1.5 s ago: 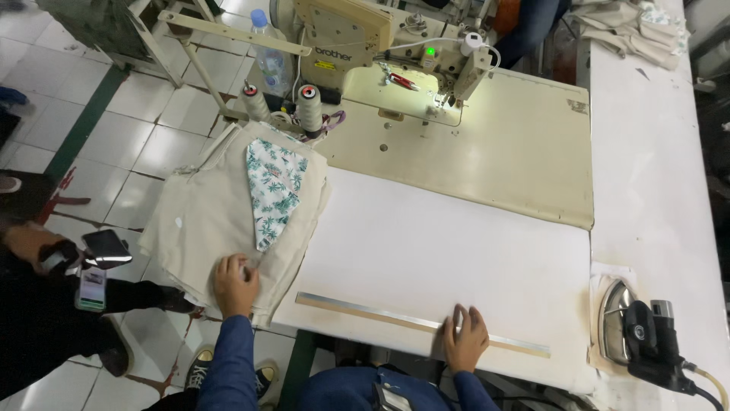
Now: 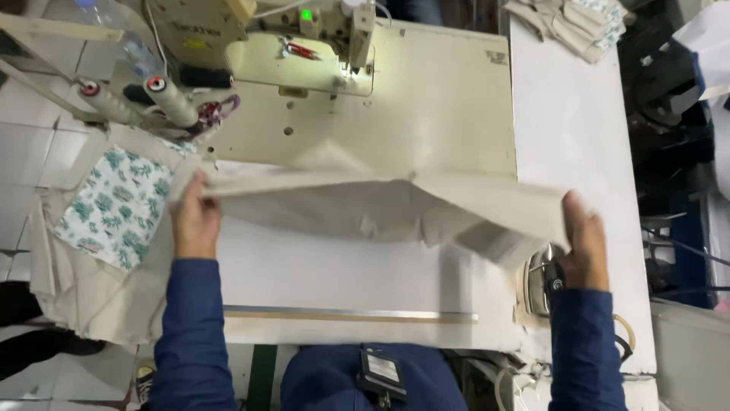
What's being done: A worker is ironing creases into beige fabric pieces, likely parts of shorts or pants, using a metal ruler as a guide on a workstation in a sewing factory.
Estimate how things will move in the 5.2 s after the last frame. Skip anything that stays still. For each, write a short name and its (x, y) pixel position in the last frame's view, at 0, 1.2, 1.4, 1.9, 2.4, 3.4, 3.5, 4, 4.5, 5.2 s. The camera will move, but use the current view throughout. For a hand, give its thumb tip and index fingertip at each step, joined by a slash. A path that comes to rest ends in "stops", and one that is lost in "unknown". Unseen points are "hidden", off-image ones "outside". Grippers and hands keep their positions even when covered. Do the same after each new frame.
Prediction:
beige shorts piece with floral pockets: (388, 205) (369, 238) stops
long metal ruler: (342, 314) (398, 312) (421, 305) (406, 307) (414, 315) (378, 283) (382, 281) (375, 286) (366, 285) (362, 287)
left hand: (202, 179)/(198, 179) (372, 314)/(367, 317) (381, 305)/(371, 304) (244, 295)/(234, 288) (232, 287)/(225, 298) (330, 283)/(318, 271) (354, 291)/(357, 267) (371, 293)/(360, 287) (406, 314)/(408, 302) (453, 316)/(457, 318)
right hand: (569, 195)/(562, 200) (465, 337)/(465, 332) (489, 326)/(485, 321) (485, 325)/(482, 319) (493, 329)/(489, 323) (466, 313)/(458, 300) (467, 313)/(457, 300) (461, 312)/(458, 306) (475, 316)/(479, 313) (469, 319)/(478, 317)

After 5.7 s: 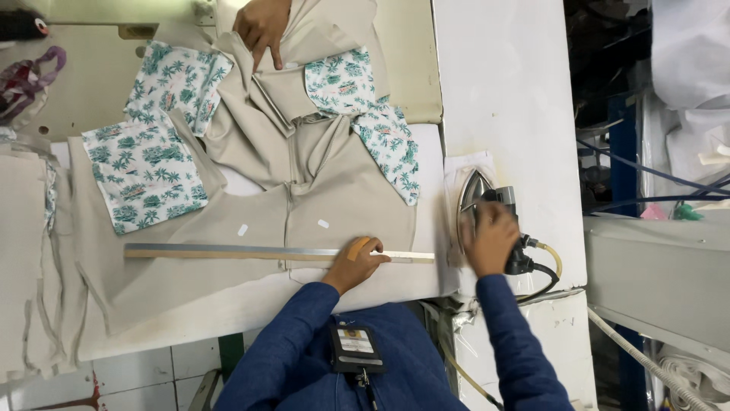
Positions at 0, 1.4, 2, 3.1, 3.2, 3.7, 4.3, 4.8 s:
long metal ruler: (282, 252) (278, 252) (268, 252) (271, 259) (269, 260) (260, 262) stops
black and steel steam iron: (493, 223) (390, 284) (343, 281) (291, 278) (286, 278) (243, 289) (211, 297) (214, 299)
left hand: (382, 264)/(384, 268) (323, 264)/(317, 265) (288, 272)/(290, 267) (243, 281)/(235, 280) (235, 284)/(228, 285) (186, 302)/(179, 305) (123, 324)/(122, 329) (172, 295)/(166, 295)
right hand: (466, 225)/(479, 211) (367, 300)/(384, 293) (316, 293)/(336, 285) (272, 307)/(292, 295) (265, 308)/(286, 295) (222, 319)/(246, 304) (187, 325)/(215, 308) (196, 323)/(222, 307)

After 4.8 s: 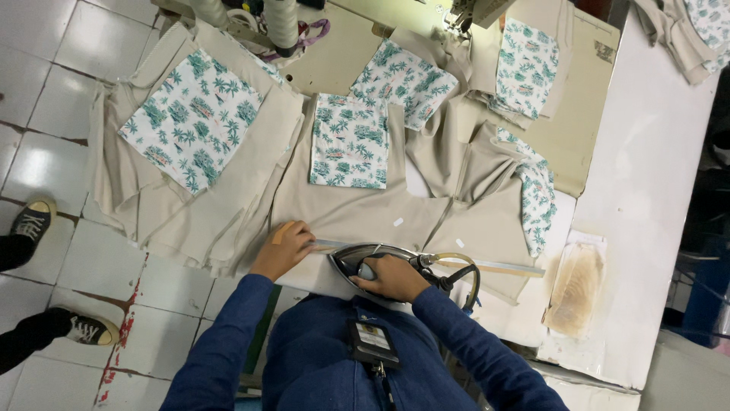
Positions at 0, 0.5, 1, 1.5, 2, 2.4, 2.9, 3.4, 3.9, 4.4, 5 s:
beige shorts piece with floral pockets: (431, 205) (431, 205) (431, 205) (431, 205) (431, 205) (431, 205) (431, 205) (431, 205) (427, 202) (425, 193) (448, 200)
long metal ruler: (416, 257) (410, 256) (388, 250) (386, 250) (383, 248) (389, 249) (398, 248) (403, 246) (395, 271) stops
black and steel steam iron: (380, 272) (379, 273) (373, 271) (347, 265) (327, 260) (284, 258) (458, 296) (567, 322) (582, 311) stops
left hand: (319, 251)/(311, 249) (315, 250)/(307, 249) (292, 275)/(291, 255) (277, 255)/(267, 259) (267, 253)/(267, 255) (186, 242)/(196, 240) (377, 251)/(379, 249) (389, 256)/(388, 250) (356, 153)/(360, 144) (319, 164)/(318, 160) (462, 251)/(445, 254)
right hand: (353, 285)/(367, 280) (354, 286)/(369, 279) (351, 287)/(364, 278) (318, 299)/(332, 272) (297, 290)/(313, 266) (241, 288)/(258, 270) (446, 284)/(458, 291) (592, 301)/(581, 320) (579, 252)/(613, 243) (386, 130)/(386, 115) (435, 258)/(422, 250)

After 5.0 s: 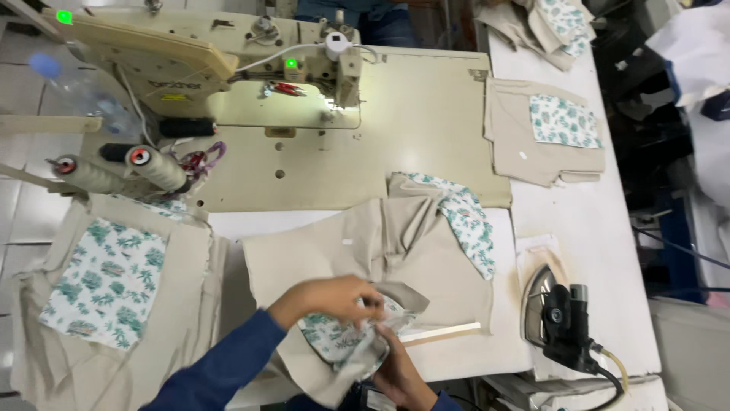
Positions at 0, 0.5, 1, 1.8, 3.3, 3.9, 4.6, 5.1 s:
beige shorts piece with floral pockets: (371, 268) (445, 290) (392, 337) (358, 252) (354, 284) stops
long metal ruler: (359, 342) (359, 342) (359, 342) (359, 342) (342, 394) (354, 344) (376, 337) (375, 336)
left hand: (387, 323)/(378, 327) (409, 206)/(410, 196) (218, 347)/(175, 368) (253, 312)/(249, 328) (326, 397)/(310, 394) (334, 347)/(316, 342) (397, 347)/(388, 341) (471, 345)/(470, 345)
right hand: (376, 331)/(363, 325) (536, 328)/(540, 336) (581, 316)/(580, 306) (460, 282)/(470, 292) (389, 392)/(393, 384) (417, 343)/(414, 336) (483, 343)/(485, 335) (482, 346)/(486, 335)

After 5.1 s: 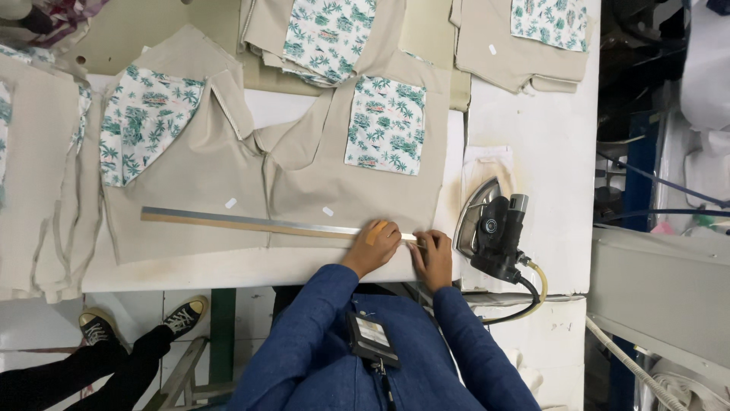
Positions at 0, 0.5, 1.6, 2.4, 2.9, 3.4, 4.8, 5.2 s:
long metal ruler: (291, 227) (290, 227) (289, 228) (286, 230) (291, 230) (286, 228) (255, 228) (253, 224)
black and steel steam iron: (492, 231) (494, 228) (447, 265) (354, 257) (315, 257) (287, 250) (185, 251) (114, 253)
left hand: (399, 247)/(398, 248) (394, 249)/(403, 251) (373, 247)/(366, 243) (278, 249)/(270, 243) (277, 239)/(269, 236) (235, 245)/(227, 243) (131, 254)/(128, 255) (14, 288)/(12, 284)
right hand: (411, 250)/(418, 239) (466, 233)/(464, 216) (428, 274)/(443, 271) (328, 273)/(355, 272) (286, 281)/(318, 275) (256, 277)/(292, 270) (146, 283)/(190, 267) (69, 288)/(118, 276)

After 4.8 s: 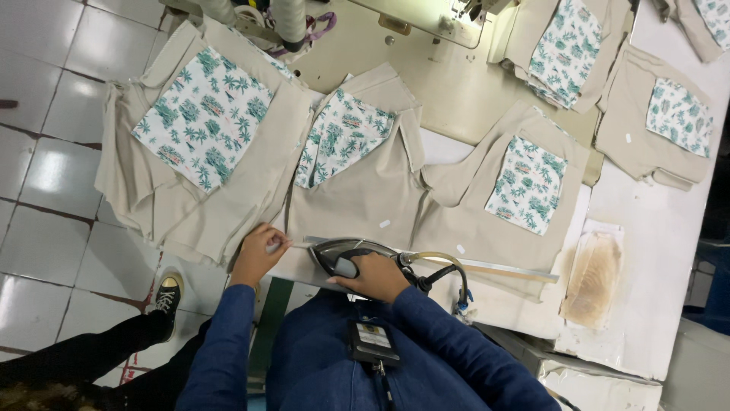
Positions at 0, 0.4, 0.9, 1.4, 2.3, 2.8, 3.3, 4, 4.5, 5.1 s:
beige shorts piece with floral pockets: (424, 205) (424, 205) (424, 205) (424, 205) (425, 200) (441, 170) (464, 145) (424, 213) (447, 208) (440, 206)
long metal ruler: (420, 258) (419, 254) (438, 256) (427, 258) (418, 298) stops
black and steel steam iron: (359, 264) (301, 251) (426, 281) (590, 319) (622, 290) (622, 290) (622, 290) (622, 290) (617, 295) (566, 287)
left hand: (292, 250)/(287, 249) (217, 261)/(215, 257) (377, 240)/(377, 238) (399, 259)/(394, 256) (358, 131)/(372, 111) (384, 79)/(362, 68) (403, 60)/(383, 25) (421, 266)/(420, 273) (408, 225)/(409, 219) (404, 230)/(404, 226)
right hand: (329, 285)/(352, 277) (266, 273)/(293, 270) (394, 283)/(416, 294) (619, 297)/(597, 320) (522, 190)/(535, 159) (532, 151)/(559, 116) (546, 168)/(538, 157) (448, 288)/(472, 249) (580, 278)/(600, 279) (564, 268)/(565, 286)

